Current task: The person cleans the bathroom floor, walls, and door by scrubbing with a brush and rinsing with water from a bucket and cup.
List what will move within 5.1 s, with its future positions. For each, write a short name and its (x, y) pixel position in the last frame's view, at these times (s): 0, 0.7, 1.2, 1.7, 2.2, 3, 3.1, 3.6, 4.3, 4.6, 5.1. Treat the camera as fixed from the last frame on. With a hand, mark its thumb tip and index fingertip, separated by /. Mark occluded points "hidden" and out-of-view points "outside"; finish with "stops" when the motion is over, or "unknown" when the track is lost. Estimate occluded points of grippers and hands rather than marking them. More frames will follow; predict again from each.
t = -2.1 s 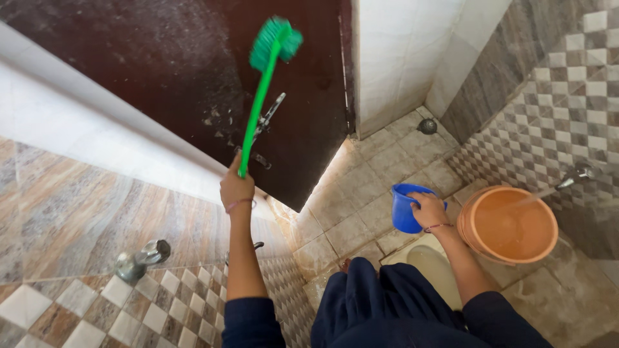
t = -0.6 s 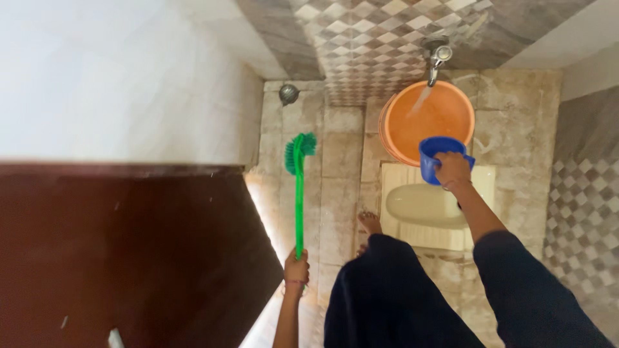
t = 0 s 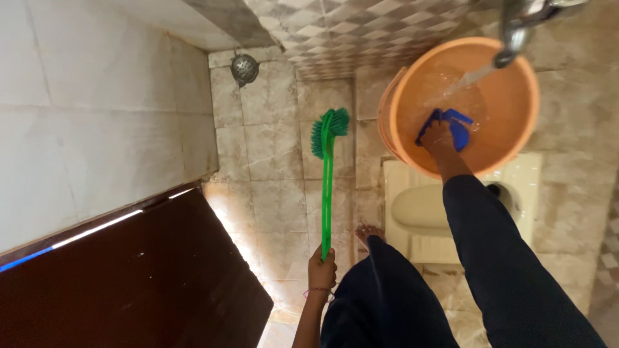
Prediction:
green long-handled scrub brush: (328, 179) (282, 217) outside outside outside outside outside outside outside outside outside
blue plastic mug: (447, 130) (456, 140) (229, 330) outside hidden outside outside outside outside outside outside
left hand: (331, 250)/(329, 242) (296, 291)/(298, 284) outside outside outside outside outside outside outside outside outside
right hand: (420, 136)/(421, 132) (457, 172)/(450, 168) outside/(256, 346) outside unknown

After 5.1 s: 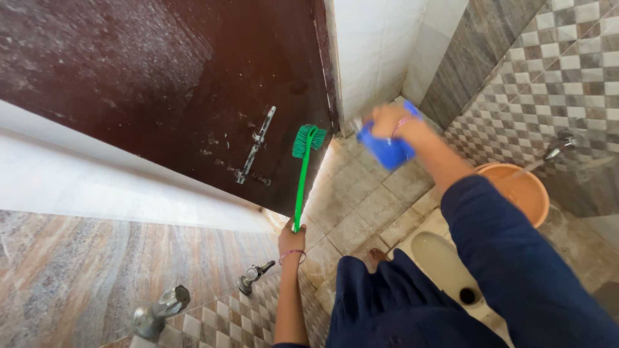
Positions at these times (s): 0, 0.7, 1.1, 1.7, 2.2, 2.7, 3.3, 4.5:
green long-handled scrub brush: (303, 176) (305, 179) (339, 178) (373, 163) (408, 157) (406, 149) (411, 145) (408, 144)
blue plastic mug: (390, 141) (451, 182) (471, 211) (499, 233) (520, 185) (535, 170) (535, 171) (572, 88)
left hand: (303, 225)/(293, 216) (307, 224)/(296, 216) (329, 221)/(319, 211) (355, 201)/(347, 191) (386, 184)/(380, 175) (386, 177)/(379, 169) (392, 172)/(384, 166) (387, 175)/(381, 168)
right hand: (375, 133)/(366, 126) (449, 178)/(449, 172) (470, 214)/(471, 207) (500, 230)/(506, 225) (511, 181)/(513, 180) (525, 172)/(525, 172) (526, 175)/(523, 175) (572, 97)/(571, 84)

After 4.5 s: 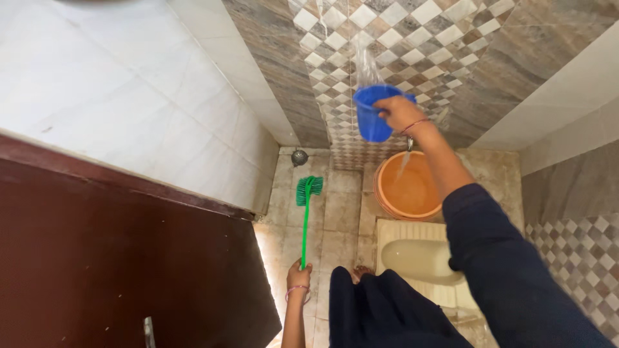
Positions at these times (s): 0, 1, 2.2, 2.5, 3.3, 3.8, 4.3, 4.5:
green long-handled scrub brush: (307, 220) (327, 244) (347, 231) (353, 237) (328, 230) (330, 215) (333, 207) (337, 206)
blue plastic mug: (377, 112) (491, 251) outside (565, 280) (450, 237) (451, 160) (445, 155) (448, 154)
left hand: (311, 264)/(301, 257) (320, 292)/(315, 281) (332, 282)/(327, 270) (336, 287)/(331, 275) (320, 280)/(315, 271) (323, 254)/(316, 248) (327, 246)/(320, 241) (331, 244)/(324, 239)
right hand: (382, 118)/(375, 110) (499, 240)/(492, 227) outside (587, 268)/(590, 254) (447, 226)/(448, 218) (422, 141)/(416, 124) (416, 147)/(422, 136) (410, 141)/(422, 137)

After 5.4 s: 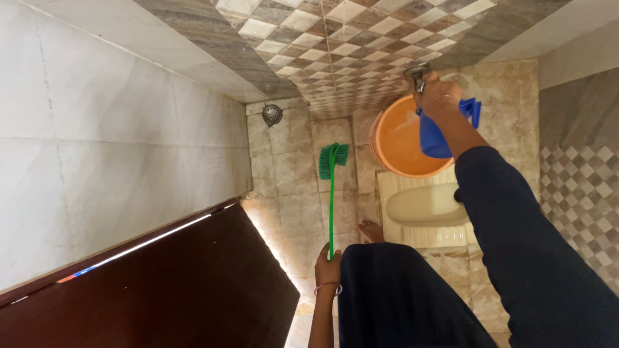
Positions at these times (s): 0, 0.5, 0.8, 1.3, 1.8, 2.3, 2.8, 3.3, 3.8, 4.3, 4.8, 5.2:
green long-handled scrub brush: (332, 199) (332, 198) (332, 197) (337, 180) (390, 180) (460, 247) (485, 299) (552, 333) (557, 333) (549, 323) stops
blue plastic mug: (445, 130) (451, 126) (441, 129) (409, 147) (483, 263) outside outside (480, 336) (483, 335) (472, 332) (476, 336) (492, 292)
left hand: (339, 250)/(328, 242) (340, 247)/(330, 239) (339, 245)/(330, 237) (345, 233)/(343, 227) (384, 234)/(383, 230) (470, 293)/(469, 284) outside outside outside (472, 252)/(478, 248) (382, 205)/(385, 200) (296, 214)/(296, 207)
right hand: (414, 92)/(434, 79) (417, 100)/(432, 82) (412, 91)/(433, 80) (414, 109)/(440, 107) (472, 264)/(480, 265) outside outside (468, 332)/(471, 332) (470, 331)/(473, 332) (456, 334)/(460, 337) (457, 344)/(464, 346) (475, 305)/(483, 306)

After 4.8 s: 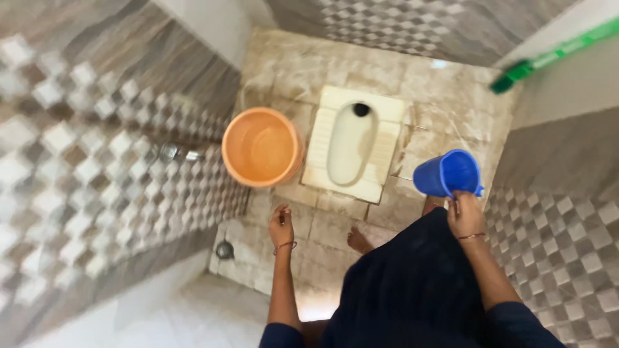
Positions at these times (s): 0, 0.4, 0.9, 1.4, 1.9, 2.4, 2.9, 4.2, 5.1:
blue plastic mug: (448, 175) (380, 153) (245, 287) outside outside (294, 313) (297, 201) (262, 224) (276, 153)
dark brown door: outside outside outside outside outside outside outside outside (210, 237)
left hand: (286, 211)/(285, 205) (254, 298)/(250, 294) outside outside outside outside outside outside (271, 172)/(255, 154)
right hand: (451, 198)/(455, 192) (390, 173)/(393, 167) (274, 278)/(265, 273) outside outside (303, 315)/(294, 308) (304, 206)/(298, 197) (265, 233)/(262, 227) (280, 156)/(279, 153)

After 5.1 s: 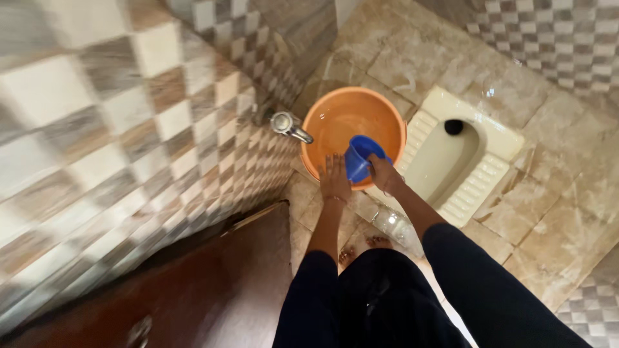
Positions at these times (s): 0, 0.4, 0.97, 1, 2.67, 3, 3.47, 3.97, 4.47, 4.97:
blue plastic mug: (364, 159) (352, 160) (357, 162) (361, 165) hidden hidden hidden outside (591, 300) (546, 297)
left hand: (352, 181)/(341, 154) (348, 188)/(345, 178) (342, 180)/(340, 177) (341, 177)/(340, 172) (469, 227)/(469, 215) (502, 292)/(509, 282) (415, 263)/(416, 254) (410, 279)/(408, 265) (382, 272)/(379, 256) (358, 211)/(350, 205)
right hand: (368, 165)/(368, 160) (349, 160)/(353, 153) (372, 188)/(370, 184) (376, 190)/(375, 188) unknown

